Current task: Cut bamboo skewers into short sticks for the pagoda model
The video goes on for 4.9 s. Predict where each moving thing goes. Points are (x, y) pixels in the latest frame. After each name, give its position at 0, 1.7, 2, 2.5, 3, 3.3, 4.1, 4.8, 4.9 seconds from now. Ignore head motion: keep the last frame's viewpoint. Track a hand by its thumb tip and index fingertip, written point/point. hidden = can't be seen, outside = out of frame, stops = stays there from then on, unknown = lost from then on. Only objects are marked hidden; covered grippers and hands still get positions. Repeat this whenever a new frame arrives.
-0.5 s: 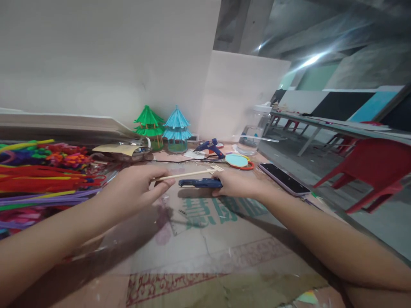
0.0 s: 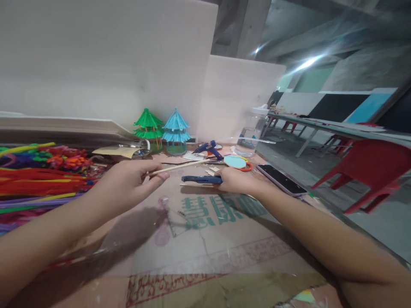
blue pipe cutter: (204, 180) (237, 111) (206, 133) (214, 126) (195, 152) (206, 169) (208, 164) (201, 167) (200, 172)
bamboo skewer: (179, 167) hidden (189, 187) (177, 158) (180, 166) (188, 176) (114, 186) (174, 154) (179, 158)
right hand: (215, 191)/(216, 188) (204, 82)/(180, 133) (187, 101)/(171, 142) (205, 131)/(195, 137) (190, 177)/(168, 163) (183, 200)/(162, 173) (195, 175)/(194, 164) (195, 186)/(188, 167) (192, 189)/(184, 168)

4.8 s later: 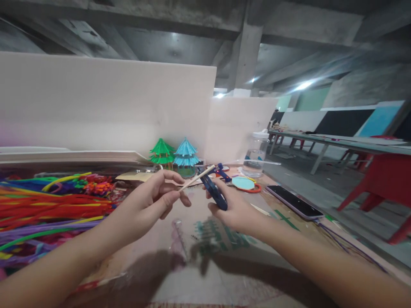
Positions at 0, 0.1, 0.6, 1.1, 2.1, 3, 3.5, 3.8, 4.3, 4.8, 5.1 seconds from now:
blue pipe cutter: (214, 190) (213, 194) (214, 190) (221, 185) (222, 185) (223, 182) (221, 184) (222, 181) (222, 183) (201, 203) (192, 209)
bamboo skewer: (193, 181) (197, 183) (183, 190) (180, 160) (205, 185) (205, 183) (204, 184) (203, 182) (202, 181) (191, 202) (182, 208)
left hand: (182, 191)/(183, 186) (184, 193)/(188, 185) (184, 193)/(185, 202) (174, 178)/(174, 199) (174, 195)/(195, 189) (177, 194)/(192, 189) (176, 196)/(192, 190) (178, 195)/(194, 189) (178, 196)/(194, 190) (197, 215)/(196, 180) (198, 218)/(195, 200)
right hand: (210, 208)/(202, 190) (208, 210)/(199, 191) (206, 207)/(202, 191) (211, 197)/(208, 187) (219, 195)/(215, 178) (210, 192)/(211, 178) (209, 195)/(208, 183) (210, 192)/(211, 183) (209, 195)/(208, 182) (202, 213)/(200, 197) (195, 218)/(192, 196)

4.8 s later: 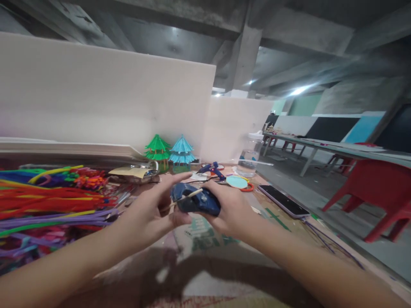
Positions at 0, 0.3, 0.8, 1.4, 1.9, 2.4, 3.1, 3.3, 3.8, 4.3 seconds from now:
blue pipe cutter: (195, 199) (187, 204) (185, 197) (196, 185) (196, 187) (197, 188) (195, 188) (194, 185) (196, 190) (199, 189)
bamboo skewer: (186, 198) (177, 204) (172, 196) (184, 177) (185, 180) (186, 183) (185, 183) (183, 179) (187, 187) (181, 194)
left hand: (192, 210)/(191, 176) (192, 213)/(190, 196) (187, 207)/(185, 188) (172, 188)/(169, 203) (172, 191)/(174, 203) (173, 193)/(176, 204) (174, 193)/(179, 201) (172, 190)/(177, 197) (178, 197)/(183, 205) (179, 197)/(183, 206)
right hand: (196, 209)/(194, 193) (189, 213)/(187, 192) (200, 203)/(200, 192) (203, 196)/(204, 191) (204, 197)/(205, 194) (204, 198)/(205, 194) (206, 198)/(206, 196) (210, 196)/(196, 183) (204, 198)/(203, 193) (205, 197)/(202, 193)

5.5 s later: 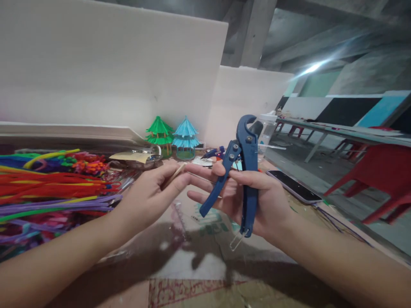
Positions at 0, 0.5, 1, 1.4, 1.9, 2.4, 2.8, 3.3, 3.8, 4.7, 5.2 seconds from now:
blue pipe cutter: (243, 167) (243, 176) (241, 166) (246, 168) (233, 179) (245, 171) (248, 169) (262, 180) stops
bamboo skewer: (175, 174) (179, 169) (176, 174) (201, 209) (197, 205) (183, 181) (181, 177) (182, 173) (168, 162) (188, 200) (216, 168)
short bamboo offcut: hidden hidden outside outside outside outside outside (253, 304) hidden hidden hidden
left hand: (191, 175)/(188, 186) (194, 172)/(190, 192) (196, 180)/(185, 188) (217, 234)/(204, 221) (202, 204)/(204, 210) (192, 186)/(183, 193) (192, 182)/(181, 192) (190, 180)/(180, 186) (178, 166)/(179, 172) (188, 165)/(186, 169) (168, 174)/(171, 170)
right hand: (227, 174)/(222, 174) (233, 177)/(220, 171) (228, 169)/(221, 165) (232, 150)/(232, 174) (215, 162)/(219, 186) (248, 180)/(250, 175) (251, 178)/(250, 168) outside outside (203, 189)/(192, 167) (212, 168)/(210, 172)

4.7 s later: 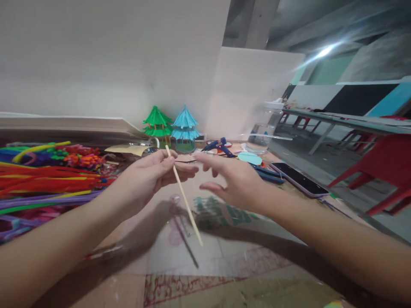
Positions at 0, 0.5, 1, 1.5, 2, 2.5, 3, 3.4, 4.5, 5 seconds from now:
bamboo skewer: (184, 195) (215, 161) (231, 148) (257, 127) (218, 177) (224, 172) (226, 169) (222, 182) (220, 172) (221, 171)
yellow sandpaper sheet: (127, 150) (127, 150) (136, 150) (193, 173) (201, 191) (205, 191) (205, 190) (201, 190) stops
left hand: (184, 157)/(181, 163) (164, 168)/(167, 164) (134, 147)/(142, 140) (188, 196)/(199, 186) (209, 227)/(212, 217) (208, 217)/(210, 219) (205, 220)/(209, 217) (206, 224)/(206, 222) stops
right hand: (201, 183)/(188, 160) (211, 161)/(209, 165) (222, 146)/(221, 160) (239, 131)/(238, 146) (208, 190)/(210, 201) (212, 186)/(212, 193) (214, 182)/(214, 192) (210, 186)/(210, 196) (208, 190)/(210, 202) (207, 189)/(209, 200)

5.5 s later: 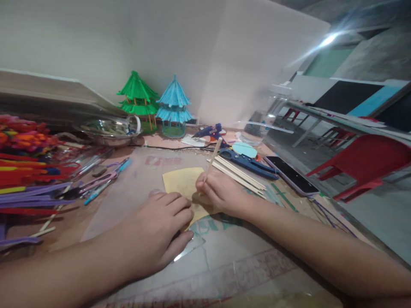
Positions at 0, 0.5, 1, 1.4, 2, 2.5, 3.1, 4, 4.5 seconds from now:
bamboo skewer: (211, 164) (206, 178) (218, 165) (221, 164) (213, 165) (214, 164) (213, 163) (211, 163) (223, 160)
yellow sandpaper sheet: (186, 190) (184, 188) (193, 194) (193, 194) (188, 191) (188, 190) (188, 190) (187, 191) (193, 192)
left hand: (192, 229)/(188, 229) (192, 230)/(192, 224) (192, 229)/(194, 222) (191, 229)/(194, 221) (193, 231)/(193, 222) (193, 231)/(191, 224) (192, 229)/(191, 225) (192, 229)/(190, 225) (192, 228)/(193, 221)
right hand: (196, 190)/(196, 200) (193, 196)/(195, 206) (214, 161)/(214, 169) (211, 158)/(212, 175) (196, 187)/(197, 196) (193, 183)/(196, 194) (194, 180)/(197, 190) (193, 182)/(196, 193) (216, 154)/(214, 165)

